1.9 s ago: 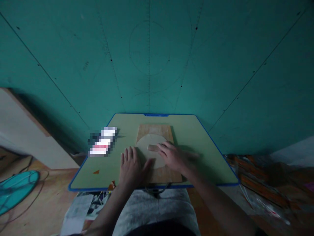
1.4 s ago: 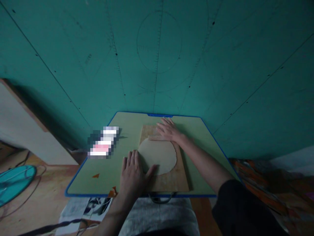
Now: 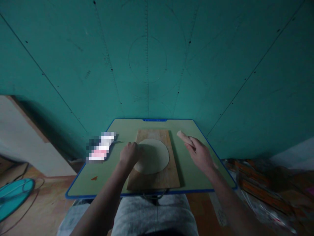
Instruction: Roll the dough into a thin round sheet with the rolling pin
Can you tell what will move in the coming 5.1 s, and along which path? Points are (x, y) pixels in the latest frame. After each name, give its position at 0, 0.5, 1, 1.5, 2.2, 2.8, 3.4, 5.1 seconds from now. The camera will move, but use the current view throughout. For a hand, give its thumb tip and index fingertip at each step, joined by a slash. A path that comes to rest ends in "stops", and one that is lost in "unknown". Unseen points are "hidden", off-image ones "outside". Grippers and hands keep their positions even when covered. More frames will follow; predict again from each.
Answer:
wooden rolling pin: (195, 148) (197, 151) (202, 154) (205, 156) (195, 152) (168, 143) (178, 147) (199, 162)
round dough sheet: (151, 156) (149, 156) (150, 156) (150, 148) (150, 160) (152, 159) (153, 160) (154, 161)
left hand: (141, 148)/(138, 150) (138, 146)/(135, 147) (141, 142)/(142, 141) (150, 133)/(150, 134) (137, 144)/(133, 146) (138, 151)/(135, 155) (140, 143)/(143, 142) unknown
right hand: (186, 144)/(184, 140) (186, 146)/(184, 142) (190, 148)/(187, 144) (192, 149)/(190, 145) (180, 148)/(184, 151) (157, 143)/(158, 140) (166, 151)/(163, 148) (184, 159)/(185, 159)

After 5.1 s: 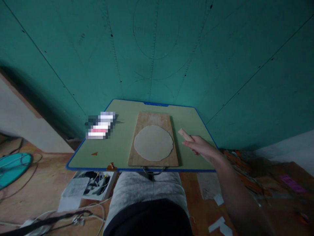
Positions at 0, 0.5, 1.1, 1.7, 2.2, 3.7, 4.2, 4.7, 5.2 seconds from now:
wooden rolling pin: (197, 146) (197, 147) (179, 150) (173, 141) (172, 149) (169, 140) (167, 130) (170, 138) (154, 132)
right hand: (183, 142)/(183, 143) (182, 143)/(184, 143) (158, 144)/(164, 143) (156, 136)/(160, 125) (154, 140)/(157, 126) (153, 143)/(154, 129) (153, 128)/(155, 119) (171, 142)/(168, 137) (169, 136)/(171, 125)

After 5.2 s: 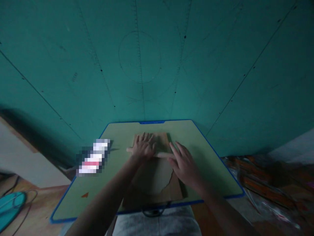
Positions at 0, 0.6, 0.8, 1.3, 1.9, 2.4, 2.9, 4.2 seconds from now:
wooden rolling pin: (153, 154) (153, 156) (155, 147) (152, 166) (156, 168) (165, 150) (162, 160) (140, 162)
left hand: (155, 142)/(154, 135) (155, 149)/(153, 139) (158, 136)/(155, 129) (151, 169)/(152, 162) (151, 164)/(152, 158) (172, 134)/(168, 130) (165, 146)/(164, 138) (130, 174)/(132, 163)
right hand: (168, 158)/(169, 145) (184, 167)/(183, 155) (192, 165)/(191, 154) (188, 166)/(185, 156) (163, 168)/(160, 159) (179, 151)/(174, 144) (168, 172)/(167, 157) (127, 147)/(126, 141)

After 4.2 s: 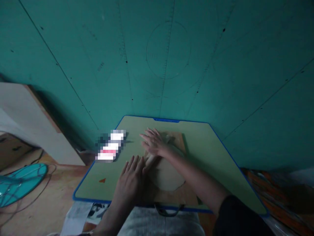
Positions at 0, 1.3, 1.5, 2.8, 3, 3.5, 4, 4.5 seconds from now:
wooden rolling pin: (152, 159) (127, 149) (124, 149) stops
left hand: (142, 168)/(144, 158) (129, 161)/(127, 158) (129, 164)/(123, 159) stops
right hand: (141, 142)/(140, 135) (174, 138)/(170, 136) (168, 144)/(166, 144) (175, 145)/(177, 149) (176, 151)/(181, 153) (188, 174)/(187, 168) (173, 158)/(167, 149) (158, 150)/(158, 151)

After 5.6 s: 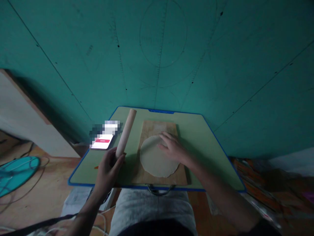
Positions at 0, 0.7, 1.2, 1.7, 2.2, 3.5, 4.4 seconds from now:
wooden rolling pin: (123, 140) (145, 146) (156, 150) (156, 149) (159, 141) (152, 137) (160, 159)
left hand: (125, 155)/(121, 150) (134, 162)/(136, 155) (156, 146)/(152, 135) (157, 144)/(152, 134) (163, 130)/(159, 123) unknown
right hand: (158, 143)/(156, 135) (187, 144)/(188, 130) (166, 143)/(166, 134) (168, 141)/(167, 132) (169, 133)/(172, 126) (149, 122)/(147, 117) (166, 172)/(165, 154)

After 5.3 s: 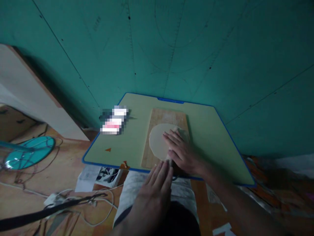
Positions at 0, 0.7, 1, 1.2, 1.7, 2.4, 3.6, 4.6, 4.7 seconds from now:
wooden rolling pin: (171, 153) (171, 151) (175, 155) (176, 140) (175, 142) (173, 142) (169, 145) (177, 164) (178, 161)
left hand: (161, 187)/(174, 168) (186, 204)/(200, 194) (165, 136)/(170, 131) (169, 127)/(168, 123) (174, 129)/(175, 125) (170, 129)/(170, 126) (162, 156)/(166, 142) (170, 176)/(176, 161) (168, 166)/(176, 156)
right hand: (169, 150)/(160, 136) (165, 144)/(168, 129) (165, 144)/(162, 136) (176, 141)/(176, 134) (171, 149)/(172, 133) (172, 150)/(175, 135) (167, 127)/(166, 124) (179, 166)/(173, 149) (186, 166)/(178, 149)

